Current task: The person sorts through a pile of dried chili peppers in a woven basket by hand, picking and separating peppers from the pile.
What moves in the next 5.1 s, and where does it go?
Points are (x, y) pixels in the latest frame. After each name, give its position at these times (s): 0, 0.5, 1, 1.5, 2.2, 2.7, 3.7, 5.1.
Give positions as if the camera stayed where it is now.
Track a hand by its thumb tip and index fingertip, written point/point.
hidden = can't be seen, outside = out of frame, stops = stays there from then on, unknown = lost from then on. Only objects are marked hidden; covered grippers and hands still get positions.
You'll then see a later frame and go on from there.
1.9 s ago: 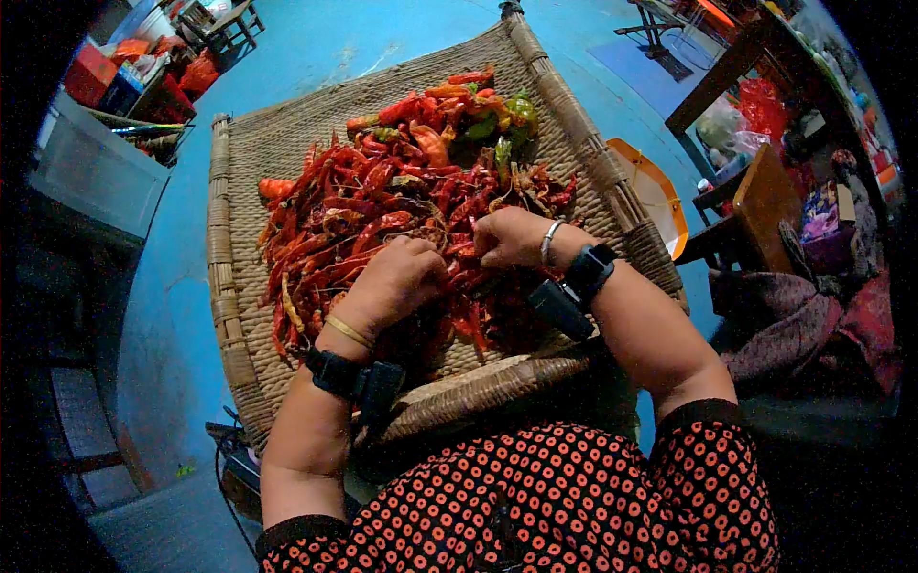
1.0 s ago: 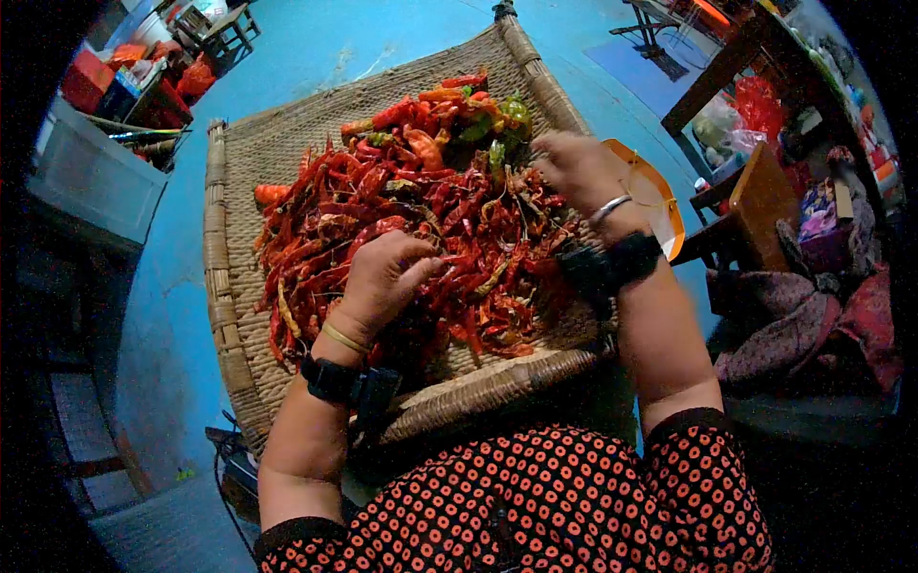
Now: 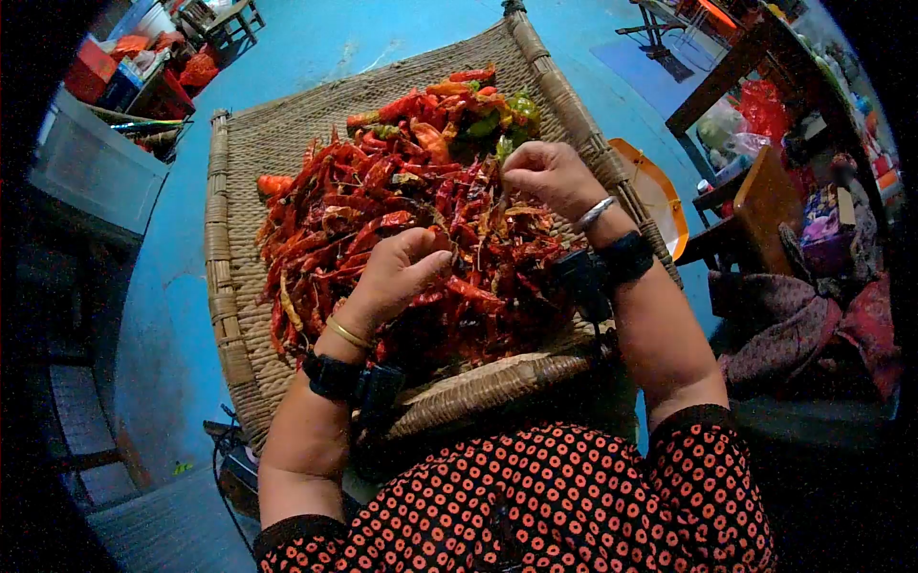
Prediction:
dark red dried chili pepper: (435, 235) (436, 231) (439, 236) (628, 87) hidden hidden hidden hidden
left hand: (447, 252)/(439, 251) (443, 239)/(446, 240) (446, 244)/(450, 235) (453, 296)/(463, 274) (451, 260)/(449, 261) (451, 259)/(446, 257) (467, 263)/(467, 258) (466, 286)/(469, 255)
right hand: (507, 175)/(508, 174) (643, 132)/(650, 122) (466, 252)/(459, 235) (620, 106)/(622, 96) (506, 260)/(508, 245) (596, 138)/(591, 127) (491, 256)/(479, 233) (487, 261)/(477, 251)

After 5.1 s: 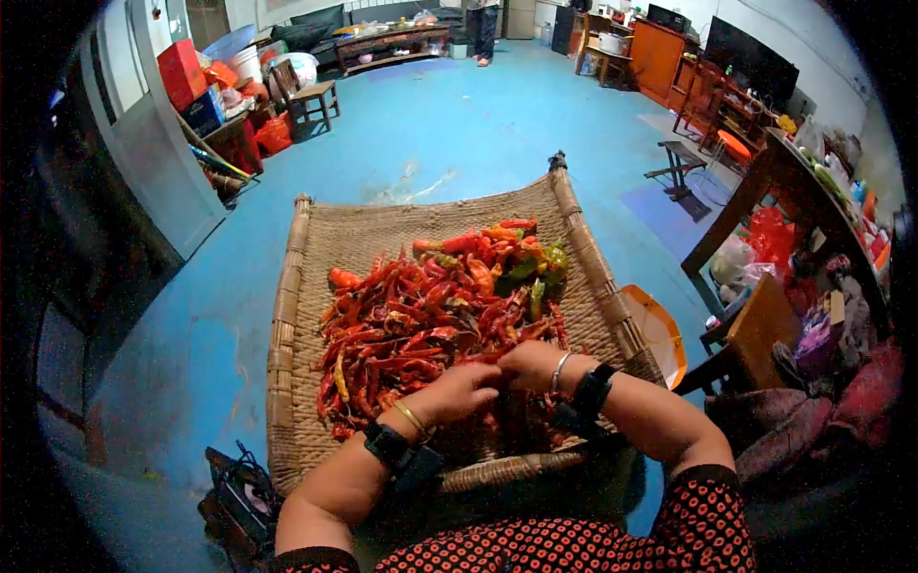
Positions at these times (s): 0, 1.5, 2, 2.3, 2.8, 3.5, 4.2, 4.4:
long red dried chili pepper: hidden (494, 332) (498, 337) (500, 341) (560, 283) hidden hidden hidden
left hand: (495, 391)/(500, 369) (473, 346)/(476, 337) (476, 347)/(476, 340) (477, 352)/(476, 350) (482, 364)/(482, 353) (461, 361)/(463, 343) (474, 377)/(477, 366) (474, 346)/(475, 335)
right hand: (513, 377)/(505, 369) (566, 296)/(550, 293) (634, 259)/(640, 249) (556, 308)/(554, 289) (580, 288)/(575, 284) (518, 356)/(511, 343) (514, 348)/(513, 342) (537, 311)/(534, 310)

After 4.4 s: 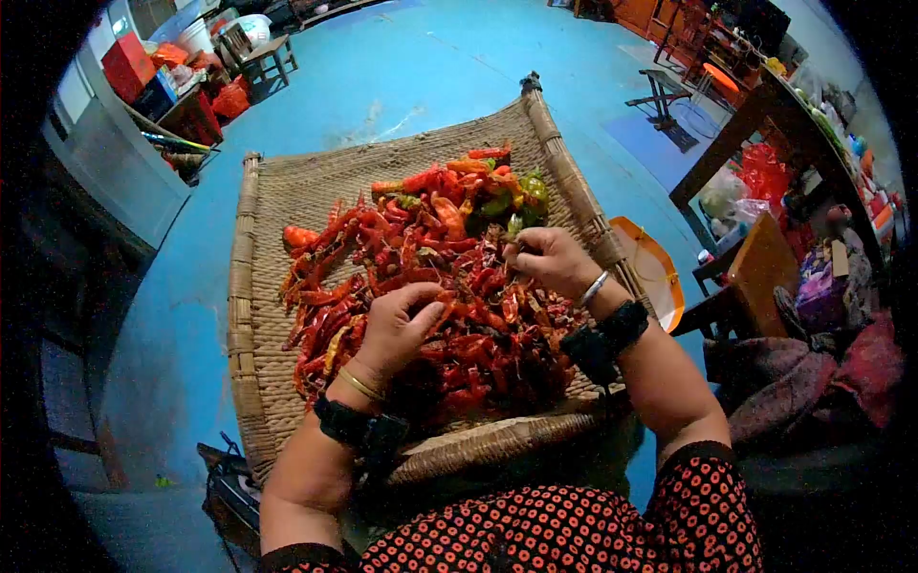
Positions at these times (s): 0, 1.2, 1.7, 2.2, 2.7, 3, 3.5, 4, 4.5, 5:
slender orange-red chili pepper: hidden (455, 309) (591, 166) hidden hidden hidden hidden hidden hidden hidden
brownish red dried chili pepper: hidden hidden hidden hidden (427, 285) (442, 281) (450, 287) (448, 291) (435, 300) (424, 302)
short red chili pepper: hidden hidden hidden hidden hidden (539, 278) (589, 197) hidden hidden hidden
left hand: (441, 302)/(442, 289) (450, 301)/(444, 291) (454, 344)/(459, 326) (439, 314)/(441, 306) (438, 290)/(437, 289) (454, 289)/(457, 297) (459, 294)/(459, 307) (459, 298)/(459, 311) (445, 296)/(427, 317) (447, 302)/(443, 313)
right hand: (513, 254)/(511, 253) (479, 320)/(475, 306) (599, 190)/(589, 187) (532, 291)/(517, 280) (546, 283)/(541, 275) (551, 270)/(548, 263) (606, 212)/(606, 206) (614, 222)/(616, 219) (495, 314)/(502, 298) (499, 290)/(508, 287)

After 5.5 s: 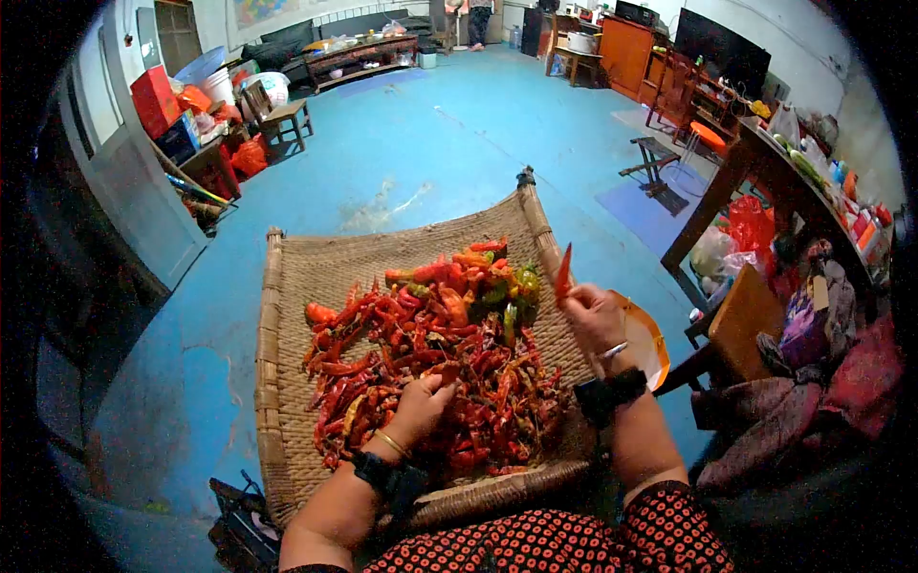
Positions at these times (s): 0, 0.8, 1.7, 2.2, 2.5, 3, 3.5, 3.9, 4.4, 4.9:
left hand: (455, 382)/(448, 386) (449, 367)/(456, 365) (455, 396)/(456, 386) stops
right hand: (565, 297)/(565, 296) (482, 389)/(479, 371) (511, 342)/(505, 335) (484, 350)/(474, 336) (439, 440)/(401, 405) (419, 515)/(363, 488) (457, 525)/(394, 505) (412, 523)/(359, 526) (454, 533)/(438, 513) (458, 539)/(443, 520)

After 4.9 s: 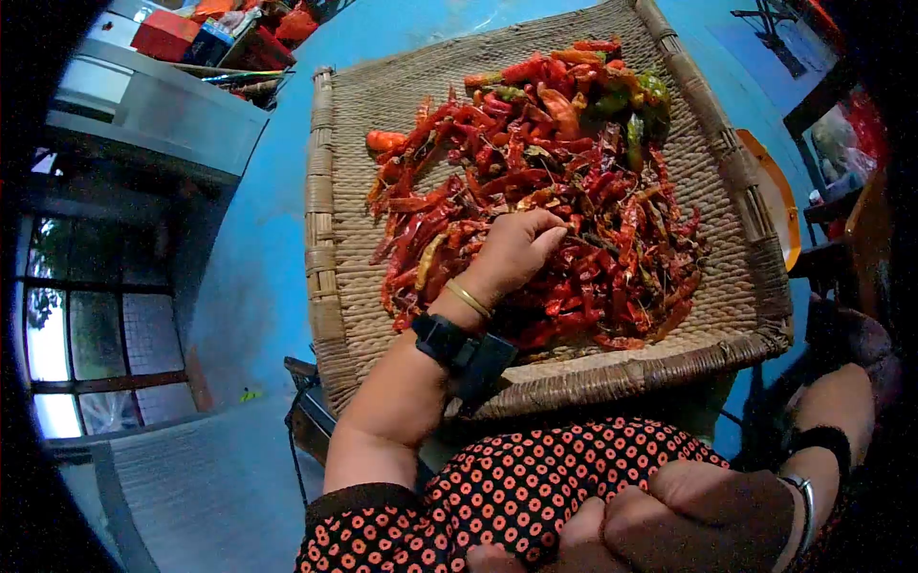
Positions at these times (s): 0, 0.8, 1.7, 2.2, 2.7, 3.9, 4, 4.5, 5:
small red chili pepper: hidden hidden (624, 228) (763, 118) hidden hidden hidden hidden hidden
dark shriveled chili piece: hidden hidden hidden hidden hidden (677, 170) (704, 150) hidden hidden
left hand: (559, 229)/(556, 223) (563, 231)/(560, 226) (560, 233)/(558, 224) (553, 233)/(551, 220) (554, 247)/(558, 225) (557, 255)/(558, 242) stops
right hand: (531, 570)/(513, 549) (520, 500)/(513, 471) (636, 218)/(632, 216) (767, 114)/(767, 106) (640, 207)/(647, 195) (684, 177)/(669, 152) (707, 151)/(698, 128) (673, 177)/(669, 154) (659, 172)/(656, 168)

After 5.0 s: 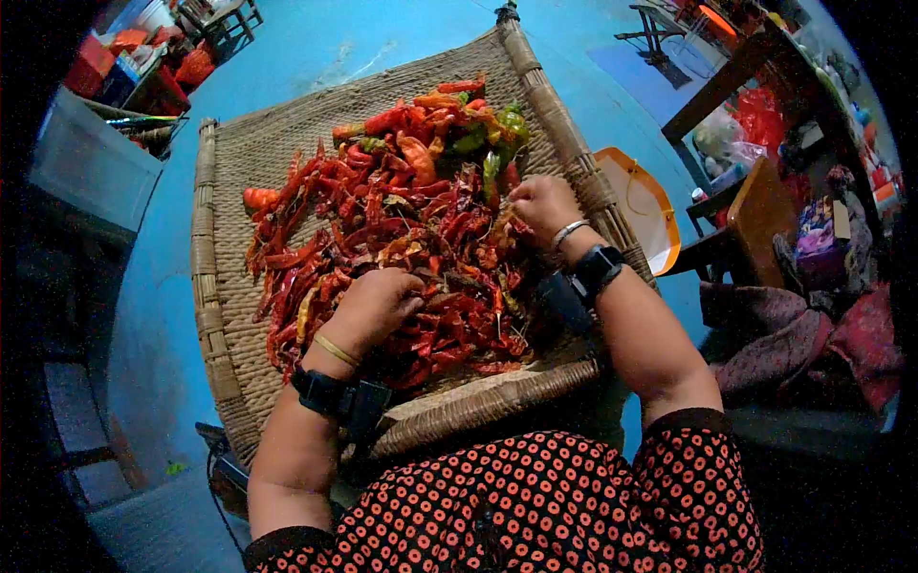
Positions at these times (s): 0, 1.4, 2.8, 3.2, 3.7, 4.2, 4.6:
left hand: (417, 299)/(417, 284) (410, 294)/(410, 289) (410, 266)/(419, 252) (406, 254)/(417, 240) (409, 245)/(415, 227) (424, 298)/(426, 276) (417, 304)/(425, 285)
right hand: (516, 202)/(513, 199) (469, 258)/(446, 231) (555, 162)/(555, 151) (572, 157)/(575, 142) (488, 219)/(488, 213) (598, 155)/(603, 142) (495, 247)/(502, 235)

